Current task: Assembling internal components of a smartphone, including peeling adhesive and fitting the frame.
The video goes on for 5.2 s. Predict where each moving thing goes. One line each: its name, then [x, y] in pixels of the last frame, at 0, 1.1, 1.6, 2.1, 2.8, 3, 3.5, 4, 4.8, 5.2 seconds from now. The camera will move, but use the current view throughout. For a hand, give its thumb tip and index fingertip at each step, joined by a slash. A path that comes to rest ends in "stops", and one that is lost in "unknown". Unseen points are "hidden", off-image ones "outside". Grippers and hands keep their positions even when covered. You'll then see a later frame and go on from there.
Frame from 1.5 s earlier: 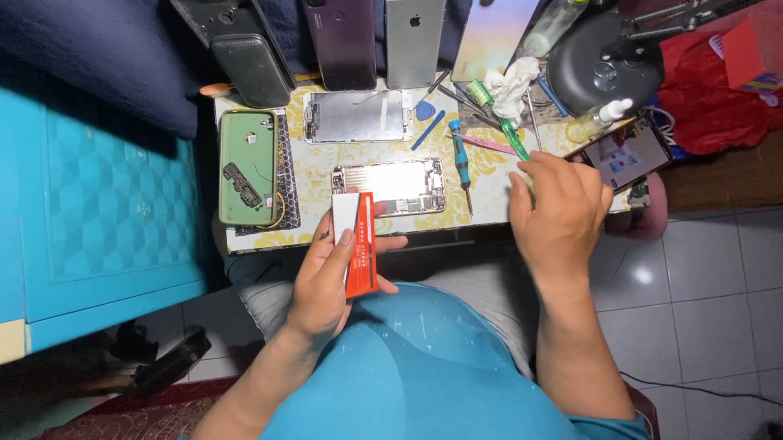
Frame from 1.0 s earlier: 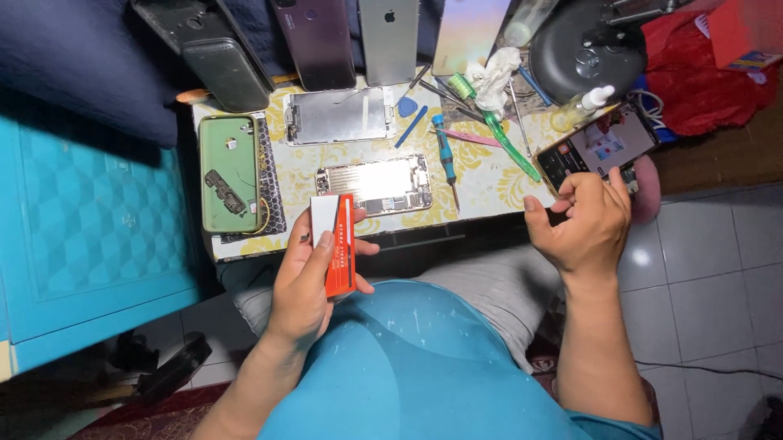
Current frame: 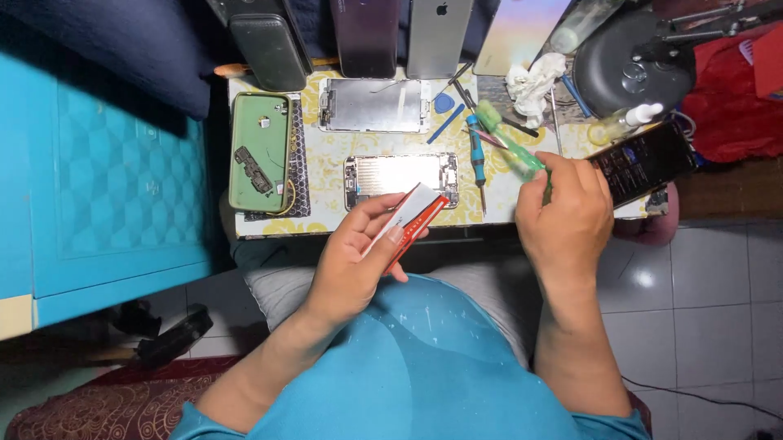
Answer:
red and white phone battery: [405, 226] [389, 183] [389, 171] [364, 145] [329, 139] [339, 146] [353, 161] [342, 154] stops
green toothbrush: [520, 153] [411, 252] [413, 224] [416, 229] [415, 218] [405, 230] [395, 237] [388, 233] [381, 232] [397, 226]
left hand: [399, 231]/[404, 197] [311, 165]/[386, 119] [295, 157]/[367, 91] [256, 158]/[329, 75] [214, 178]/[276, 71] [221, 181]/[290, 75] [235, 193]/[306, 86] [224, 190]/[291, 80] stops
right hand: [548, 172]/[541, 158] [415, 262]/[405, 241] [439, 254]/[429, 224] [436, 259]/[423, 225] [430, 252]/[421, 217] [429, 260]/[413, 230] [419, 268]/[405, 235] [419, 265]/[406, 230] [419, 267]/[403, 233] [420, 254]/[410, 218]

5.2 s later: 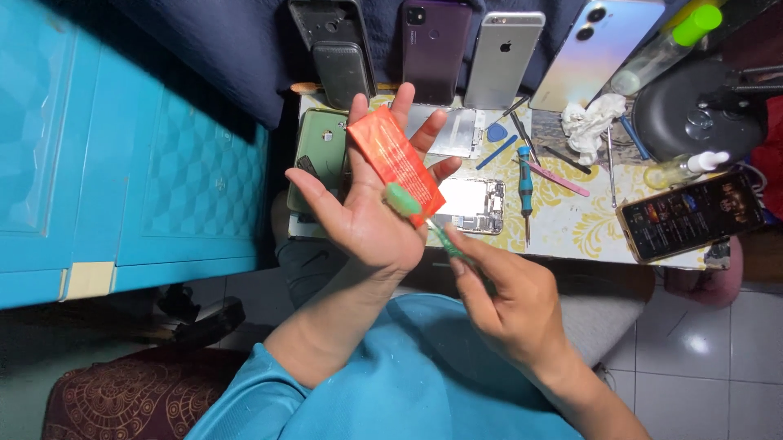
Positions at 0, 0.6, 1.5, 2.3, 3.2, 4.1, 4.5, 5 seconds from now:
red and white phone battery: [395, 165] [397, 170] [335, 207] [468, 268] [505, 248] [565, 231] [485, 199] [451, 182]
green toothbrush: [440, 235] [439, 249] [567, 178] [574, 180] stops
open smartphone chassis: [456, 205] [456, 205] [456, 205] [456, 205] [456, 205] [463, 191] [439, 213] [435, 232]
left hand: [291, 182]/[363, 94] [290, 180]/[365, 99] [314, 183]/[301, 149] [470, 268]/[472, 203] [444, 242]/[449, 207] [477, 219]/[470, 169] [451, 203]/[441, 175] [432, 199]/[437, 178]
right hand: [458, 267]/[452, 231] [468, 283]/[454, 250] [583, 220]/[583, 191] [505, 261]/[502, 244] [560, 230]/[550, 216] [607, 222]/[591, 212] [506, 205]/[510, 192] [490, 202]/[474, 203]

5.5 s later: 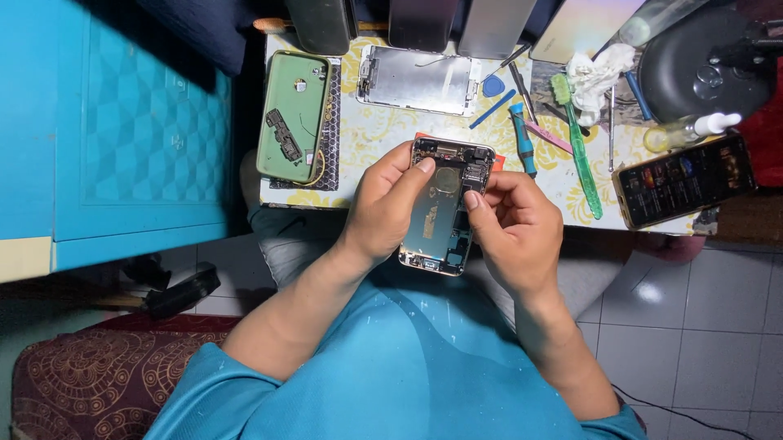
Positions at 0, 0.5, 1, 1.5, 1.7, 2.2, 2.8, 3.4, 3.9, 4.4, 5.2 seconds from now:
open smartphone chassis: [445, 205] [446, 207] [442, 207] [442, 201] [445, 205] [451, 228] [453, 228] [455, 233] [435, 216] [419, 184] [432, 174]
left hand: [429, 158]/[452, 151] [430, 156]/[453, 154] [424, 153]/[447, 164] [421, 148]/[442, 162] [436, 149]/[450, 163] [449, 160]/[458, 178] [476, 168]/[469, 173] [473, 167]/[456, 184] [440, 146]/[428, 160] [398, 99]/[390, 105] [451, 225]/[369, 94]
right hand: [473, 193]/[475, 184] [474, 194]/[477, 187] [469, 194]/[472, 187] [472, 188]/[472, 173] [474, 189]/[473, 174] [496, 163]/[486, 154] [490, 169]/[484, 165] [487, 182]/[480, 164] [481, 184]/[512, 137] [491, 267]/[482, 217] [472, 193]/[461, 166]

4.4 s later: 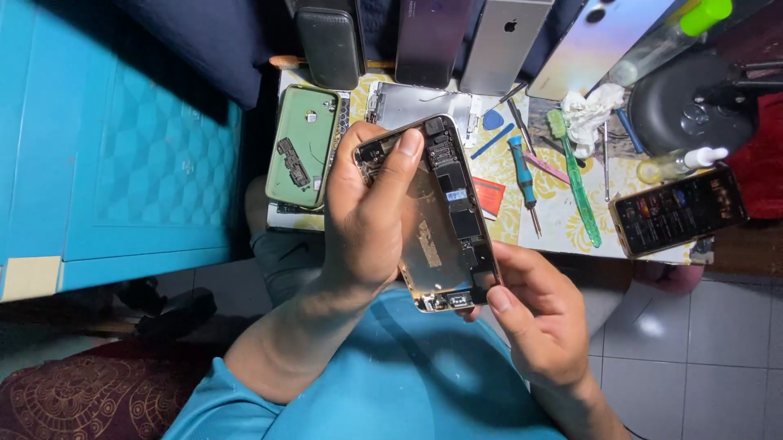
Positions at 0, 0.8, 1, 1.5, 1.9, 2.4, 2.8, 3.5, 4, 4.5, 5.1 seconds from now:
red and white phone battery: [482, 196] [482, 196] [482, 196] [468, 190] [534, 158] [547, 195] [467, 234] [458, 208] [441, 211] [435, 208] [447, 209]
open smartphone chassis: [428, 214] [438, 206] [436, 224] [421, 225] [429, 216] [450, 210] [446, 200] [446, 200] [434, 201] [428, 198] [445, 199]
left hand: [409, 138]/[400, 143] [456, 255]/[382, 133] [410, 255]/[439, 190] [392, 256]/[412, 193] [408, 250]/[422, 189] [451, 244]/[446, 165] [439, 218]/[431, 162] [409, 188]/[412, 173] [417, 224]/[400, 170] [417, 221]/[413, 196] [450, 227]/[445, 203]
right hand: [495, 296]/[485, 248] [474, 225]/[463, 200] [464, 235]/[454, 210] [484, 220]/[501, 189] [538, 187]/[559, 181] [588, 179]/[581, 171] [450, 194]/[446, 182] [475, 237]/[493, 212] [466, 233]/[481, 212] [460, 232]/[472, 211] [463, 237]/[476, 200]

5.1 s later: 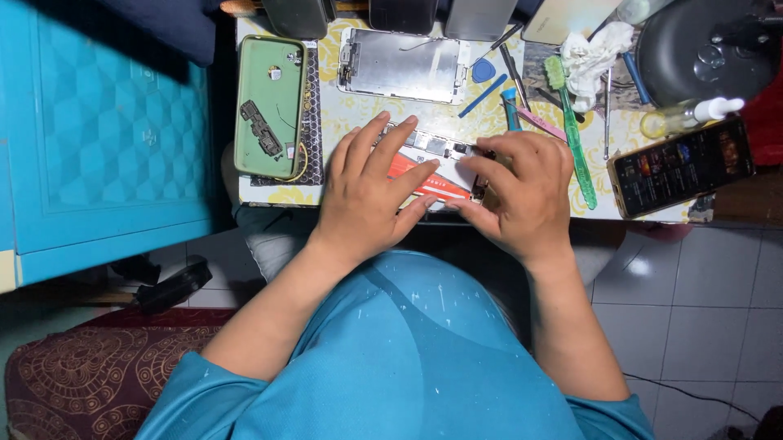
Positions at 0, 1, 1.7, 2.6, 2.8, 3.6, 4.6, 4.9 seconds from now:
red and white phone battery: [431, 176] [428, 178] [433, 182] [429, 176] [429, 176] [429, 176] [401, 179] [400, 179]
open smartphone chassis: [427, 167] [425, 172] [430, 180] [427, 170] [427, 170] [427, 170] [404, 174] [407, 173]
left hand: [436, 194]/[430, 167] [434, 190]/[428, 169] [432, 193]/[431, 172] [426, 438]/[511, 412] [397, 404]/[470, 382] [371, 263]/[408, 282] [413, 231]/[423, 189] [423, 231]/[413, 194]
right hand: [450, 204]/[464, 162] [430, 209]/[449, 153] [435, 210]/[448, 159] [438, 223]/[458, 159] [439, 221]/[465, 157] [497, 186]/[479, 149] [446, 228]/[451, 191] [507, 190]/[502, 161]

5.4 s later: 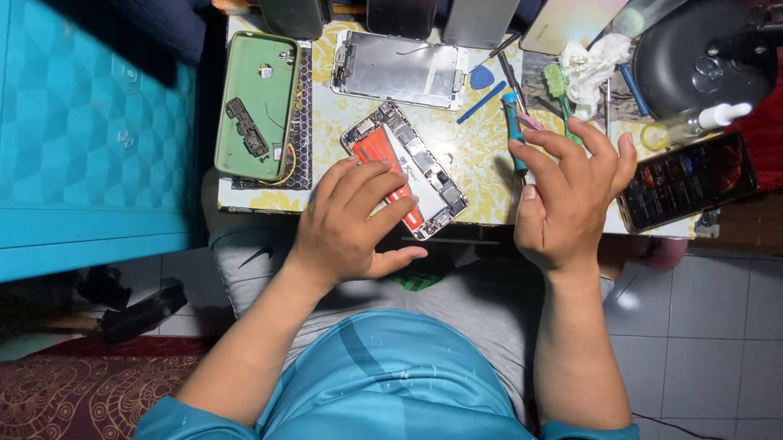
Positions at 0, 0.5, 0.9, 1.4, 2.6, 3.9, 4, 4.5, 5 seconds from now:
blue plastic pry stick: [482, 103] [482, 103] [482, 103] [482, 103] [479, 106] [442, 176] [441, 177] [445, 167] [469, 192]
left hand: [430, 255]/[413, 201] [430, 248]/[415, 198] [432, 238]/[413, 198] [431, 245]/[412, 200] [420, 226]/[416, 180] [420, 218]/[415, 185] [421, 219]/[415, 186] [420, 218]/[415, 185] [424, 227]/[403, 163]
right hand: [533, 184]/[510, 146] [536, 184]/[518, 133] [534, 190]/[521, 136] [524, 176]/[517, 138] [503, 101]/[499, 103] [453, 181]/[450, 180] [452, 179]/[450, 180] [451, 167]/[451, 163] [478, 202]/[474, 191]

